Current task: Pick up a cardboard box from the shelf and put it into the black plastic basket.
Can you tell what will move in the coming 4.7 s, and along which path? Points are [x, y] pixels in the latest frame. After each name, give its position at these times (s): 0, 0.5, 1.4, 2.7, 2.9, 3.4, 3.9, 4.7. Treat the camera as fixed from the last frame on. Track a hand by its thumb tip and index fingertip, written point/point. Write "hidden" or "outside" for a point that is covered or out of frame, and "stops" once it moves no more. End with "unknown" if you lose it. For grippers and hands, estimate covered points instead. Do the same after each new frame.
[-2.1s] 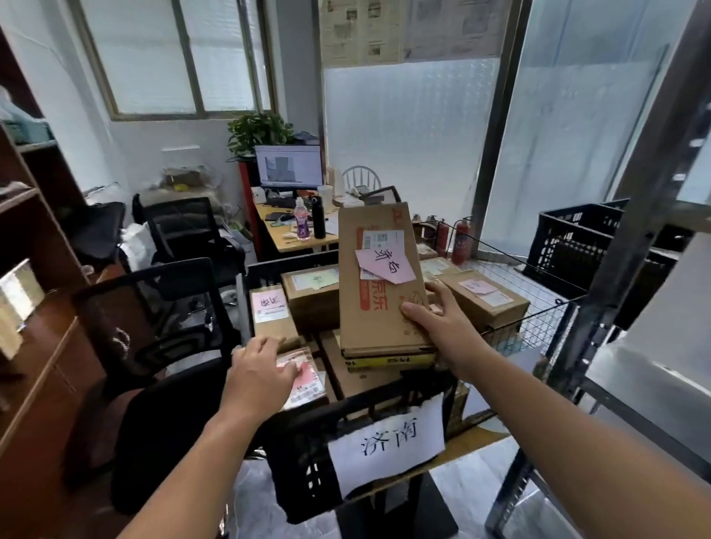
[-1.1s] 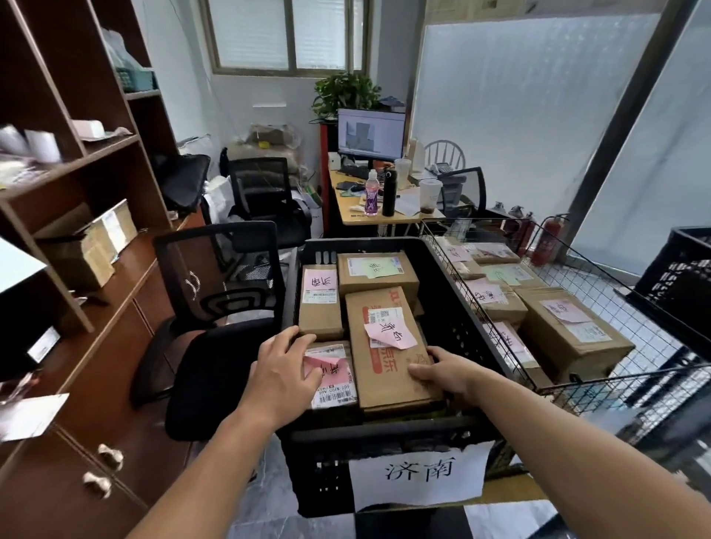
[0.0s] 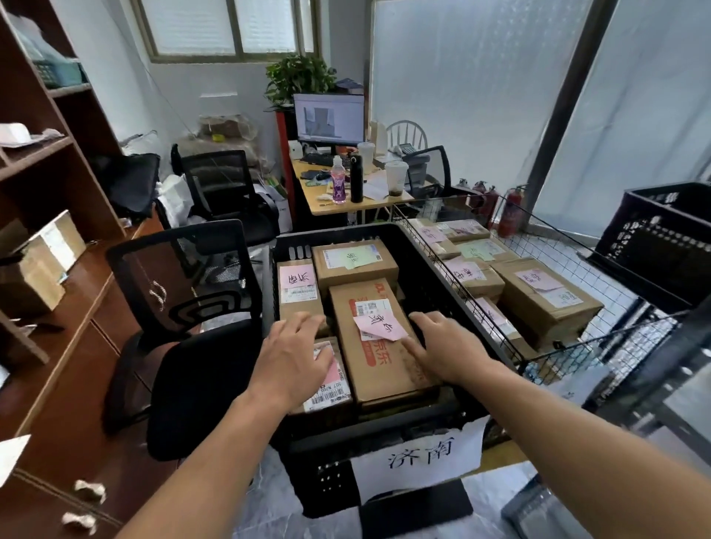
left hand: [330, 341]/[321, 308] [449, 348]/[441, 306] outside outside outside outside outside outside
right hand: [401, 335]/[410, 313] [523, 375]/[536, 340] outside outside outside outside unknown

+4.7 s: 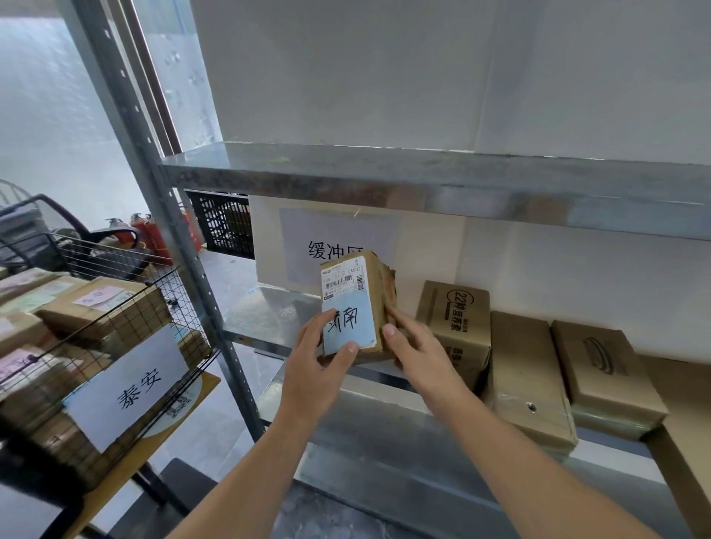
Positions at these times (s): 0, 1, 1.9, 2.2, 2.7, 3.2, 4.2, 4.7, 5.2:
small taped cardboard box with blue note: [355, 307] outside outside outside outside outside outside outside outside
left hand: [354, 343]/[336, 310] [4, 411]/outside outside outside outside outside outside outside outside
right hand: [383, 322]/[385, 297] [39, 381]/[67, 315] outside outside outside outside outside outside outside

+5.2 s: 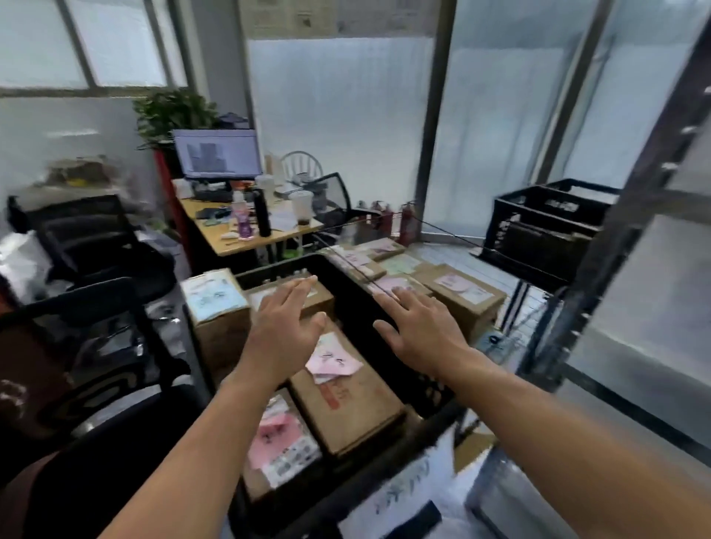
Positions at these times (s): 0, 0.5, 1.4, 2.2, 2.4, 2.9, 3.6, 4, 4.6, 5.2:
left hand: [321, 312]/[313, 276] [686, 450]/[655, 394] outside outside outside outside outside outside outside outside
right hand: [376, 319]/[376, 288] outside outside outside outside outside outside outside outside outside

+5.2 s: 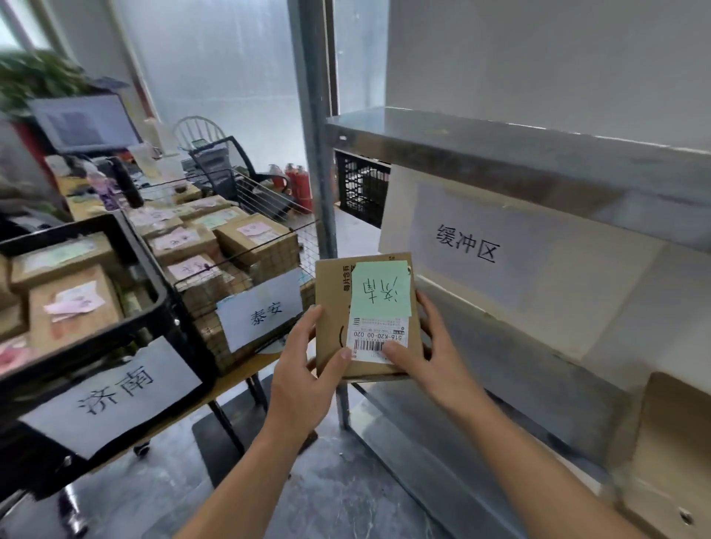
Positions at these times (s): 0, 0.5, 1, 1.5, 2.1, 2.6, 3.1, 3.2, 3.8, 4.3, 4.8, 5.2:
cardboard box with '22' print and green note: [367, 317] [183, 240] [44, 223] [19, 223] [14, 230] [7, 225] outside stops
left hand: [345, 349]/[321, 309] [159, 279]/[138, 245] outside outside outside outside [16, 281]/[14, 259] [40, 280]/[42, 258] [258, 286]/[262, 263] [521, 401]/[525, 362] [656, 470]/[665, 432] [629, 449]/[648, 432]
right hand: [379, 345]/[413, 287] [208, 267]/[247, 219] [63, 234]/[112, 201] [22, 215]/[64, 197] [9, 207]/[48, 198] [36, 199]/[61, 198] [86, 262]/[109, 247] [105, 265]/[132, 252] [307, 302]/[334, 289] [613, 477]/[647, 476] outside [688, 500]/outside

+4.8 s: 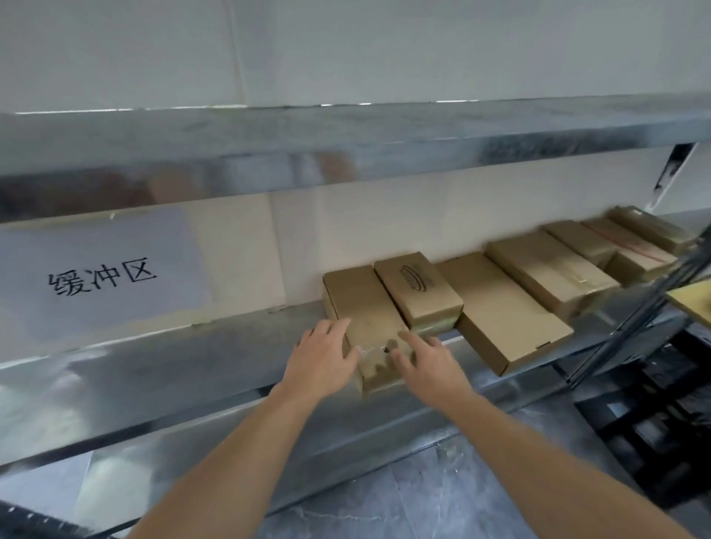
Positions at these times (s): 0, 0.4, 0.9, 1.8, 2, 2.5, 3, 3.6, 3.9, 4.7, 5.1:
long taped cardboard box with blue note: [367, 322] [362, 330] [343, 315] [362, 336] [357, 347] [302, 389] outside hidden hidden hidden hidden
left hand: [358, 343]/[347, 315] [342, 342]/[342, 321] [332, 324]/[309, 310] [358, 360]/[332, 341] [359, 377]/[324, 353] [318, 444]/[267, 422] outside unknown
right hand: [395, 350]/[399, 335] [378, 341]/[387, 322] [366, 337]/[372, 313] [401, 352]/[396, 325] [402, 364]/[391, 338] [332, 412]/[335, 356] outside unknown

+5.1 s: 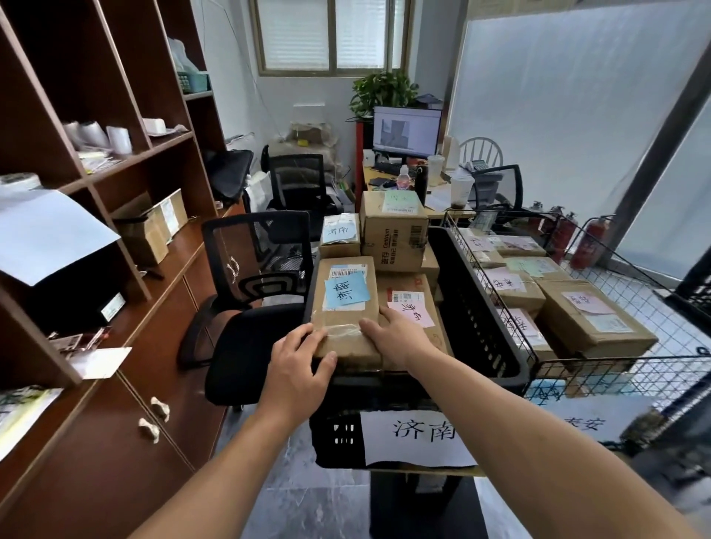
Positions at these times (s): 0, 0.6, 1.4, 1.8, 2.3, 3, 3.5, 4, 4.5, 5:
left hand: [332, 348]/[324, 327] [426, 369]/[422, 331] outside unknown
right hand: [362, 316]/[378, 303] [487, 387]/[499, 361] unknown

